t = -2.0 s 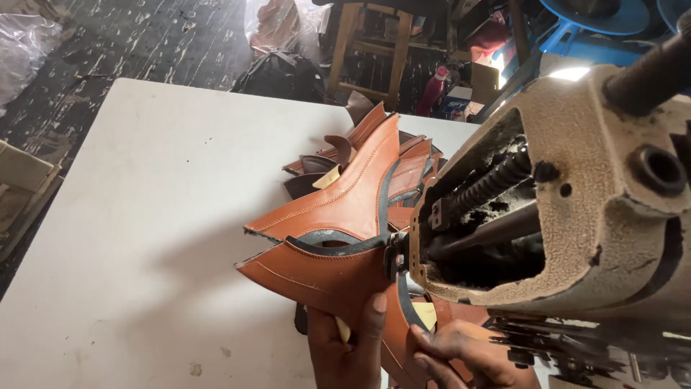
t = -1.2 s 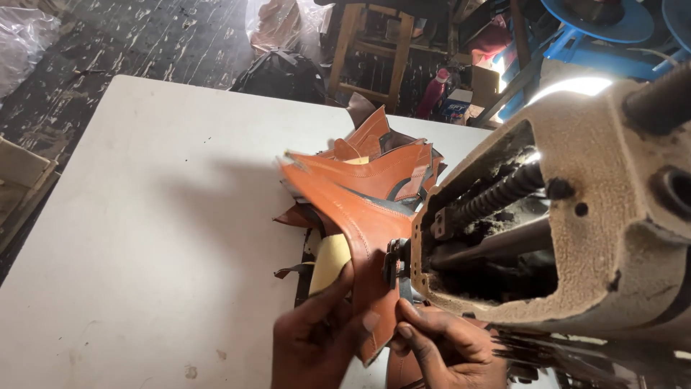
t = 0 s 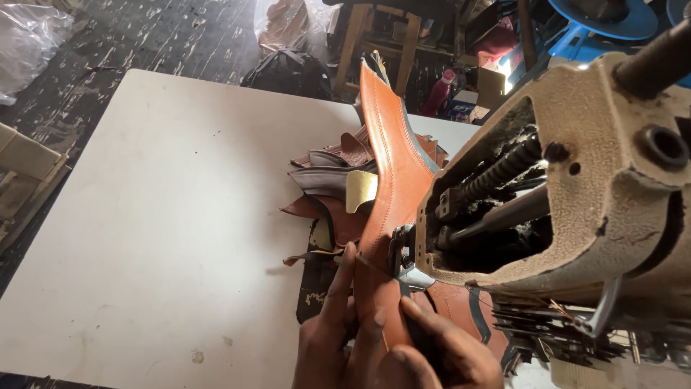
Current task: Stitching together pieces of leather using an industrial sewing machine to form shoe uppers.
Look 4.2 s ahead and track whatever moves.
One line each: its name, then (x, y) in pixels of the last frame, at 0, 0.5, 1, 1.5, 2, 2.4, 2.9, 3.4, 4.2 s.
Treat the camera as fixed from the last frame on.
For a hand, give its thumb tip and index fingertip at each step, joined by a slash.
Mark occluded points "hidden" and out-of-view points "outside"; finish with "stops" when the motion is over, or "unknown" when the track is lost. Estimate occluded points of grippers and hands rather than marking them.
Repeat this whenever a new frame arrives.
brown leather shoe upper with black trim: (397, 186) (404, 178) (364, 166) (364, 166) (364, 166) (364, 166) hidden hidden hidden
brown leather shoe upper with black trim: (383, 324) (377, 323) (379, 308) (365, 274) (353, 250) (336, 226) (341, 223) (351, 257) (361, 226)
left hand: (375, 314)/(342, 251) (368, 290)/(351, 235) (383, 323)/(348, 227) (357, 305)/(383, 240) (362, 266)/(371, 243) (354, 243)/(369, 227) (357, 250)/(361, 225) (372, 283)/(349, 246) (386, 331)/(364, 289)
right hand: (400, 352)/(410, 305) (408, 356)/(415, 324) (425, 352)/(426, 352) (405, 349)/(402, 325) (400, 316)/(397, 288) (389, 308)/(379, 276) unknown

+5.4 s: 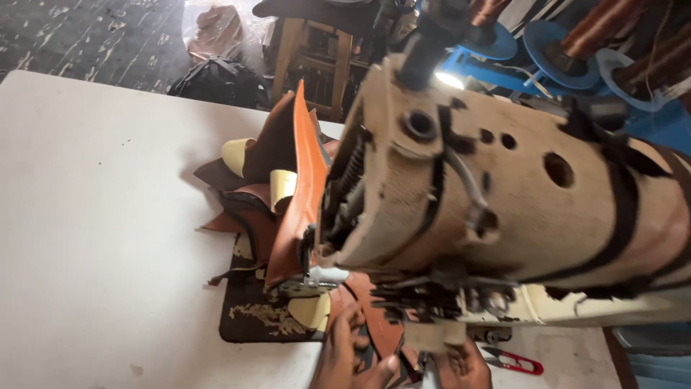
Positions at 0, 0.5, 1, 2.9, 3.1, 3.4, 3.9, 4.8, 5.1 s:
brown leather shoe upper with black trim: (367, 324) (390, 340) (375, 348) (265, 303) (284, 307) (281, 310) (272, 288) (265, 226) (245, 259)
left hand: (386, 342)/(355, 305) (418, 366)/(388, 302) (353, 388)/(352, 349) (285, 350)/(274, 354) (280, 367)/(241, 371) (264, 355)/(223, 348) (256, 291)/(266, 268) (256, 236)/(268, 220) (255, 279)/(266, 255)

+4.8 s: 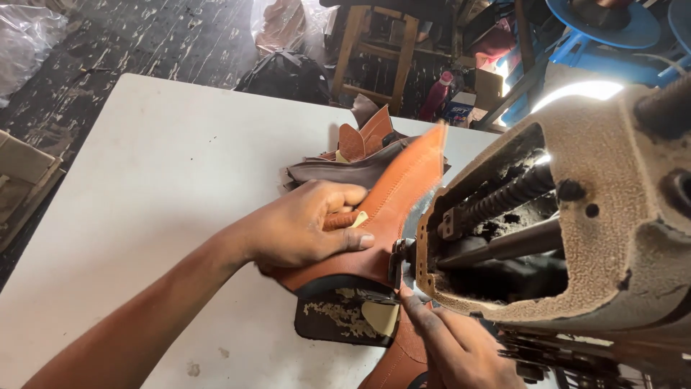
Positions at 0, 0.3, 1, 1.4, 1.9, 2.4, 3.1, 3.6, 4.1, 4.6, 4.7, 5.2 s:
brown leather shoe upper with black trim: (373, 232) (351, 267) (367, 291) (373, 266) (382, 227) (412, 227) (408, 210) (342, 197) stops
brown leather shoe upper with black trim: hidden hidden hidden hidden (390, 379) (429, 343) (392, 350) (385, 338) (385, 310) (374, 268) (372, 261) (355, 252)
left hand: (370, 244)/(373, 226) (363, 289)/(367, 262) (384, 306)/(357, 269) (388, 340)/(352, 290) (364, 326)/(356, 267) (381, 302)/(379, 246) (359, 306)/(353, 261) (373, 297)/(357, 261) (393, 346)/(350, 333) (368, 265)/(379, 241) (366, 251)/(380, 223) (356, 263)/(340, 250)
right hand: (421, 327)/(407, 296) (429, 339)/(421, 308) (426, 374)/(430, 364) (416, 351)/(418, 331) (400, 324)/(436, 281) (417, 354)/(461, 308) (408, 355)/(417, 324) unknown

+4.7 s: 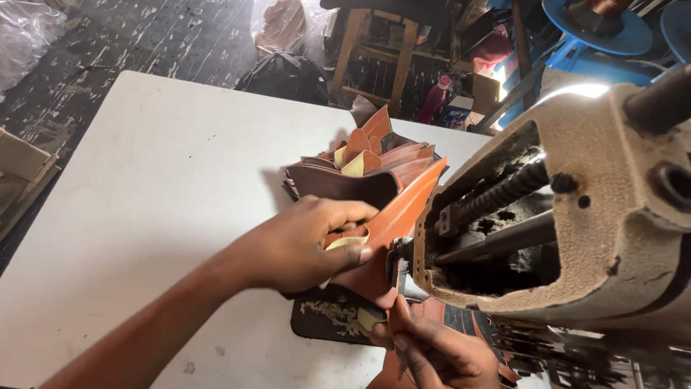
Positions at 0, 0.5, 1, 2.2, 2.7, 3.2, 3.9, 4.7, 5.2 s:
brown leather shoe upper with black trim: (373, 259) (358, 250) (358, 279) (380, 259) (383, 246) (389, 229) (358, 187) stops
brown leather shoe upper with black trim: hidden hidden hidden (420, 369) (448, 371) (391, 365) (376, 327) (370, 262) (364, 240)
left hand: (367, 249)/(381, 222) (357, 261)/(341, 249) (356, 321)/(346, 280) (371, 342)/(356, 273) (366, 313)/(360, 249) (375, 321)/(352, 261) (384, 366)/(338, 367) (370, 259)/(369, 238) (366, 245)/(366, 227)
right hand: (405, 342)/(398, 303) (422, 314)/(408, 279) (400, 351)/(405, 325) (406, 338)/(436, 322) (418, 367)/(462, 330) (381, 374)/(409, 318) (416, 386)/(407, 356) (399, 337)/(394, 304) (430, 324)/(402, 281)

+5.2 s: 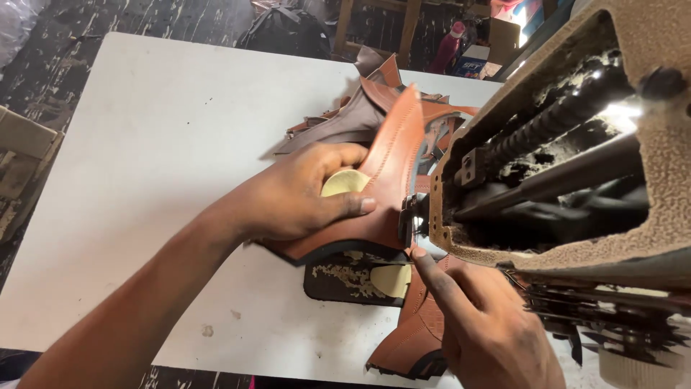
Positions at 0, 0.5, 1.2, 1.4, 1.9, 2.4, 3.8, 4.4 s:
brown leather shoe upper with black trim: (373, 200) (355, 239) (377, 240) (377, 223) (391, 188) (385, 181) (349, 154) (349, 154)
brown leather shoe upper with black trim: hidden hidden hidden hidden (442, 310) (407, 323) (377, 238) (380, 178)
left hand: (375, 205)/(375, 185) (364, 255)/(357, 246) (398, 299)/(378, 276) (411, 322)/(367, 266) (387, 290)/(368, 230) (372, 259)/(377, 206) (379, 241)/(372, 200) (376, 193)/(369, 179)
right hand: (452, 293)/(419, 245) (471, 265)/(446, 243) (438, 324)/(433, 295) (428, 308)/(424, 284) (431, 293)/(494, 277) (421, 343)/(440, 297) (414, 303)/(408, 275) (437, 278)/(418, 240)

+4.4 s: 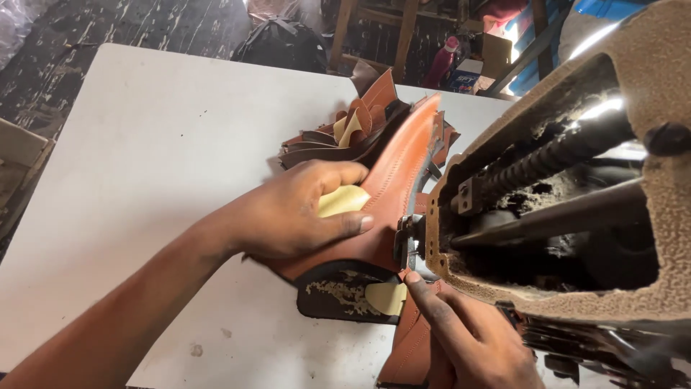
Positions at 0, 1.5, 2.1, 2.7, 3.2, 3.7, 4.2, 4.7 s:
brown leather shoe upper with black trim: (373, 221) (381, 229) (389, 212) (399, 189) (379, 163) stops
brown leather shoe upper with black trim: hidden hidden (472, 327) (399, 347) (392, 319) (386, 272) (375, 229) (363, 223)
left hand: (371, 224)/(363, 208) (390, 327)/(353, 256) (371, 290)/(369, 221) (384, 297)/(359, 232) (399, 335)/(380, 321) (378, 306)/(349, 280) (376, 230)/(356, 212) (364, 225)/(348, 212)
right hand: (435, 312)/(415, 273) (415, 322)/(415, 299) (446, 323)/(487, 303) (417, 348)/(424, 310) (431, 370)/(430, 336) (422, 340)/(415, 313) (416, 326)/(408, 289) (422, 319)/(406, 277)

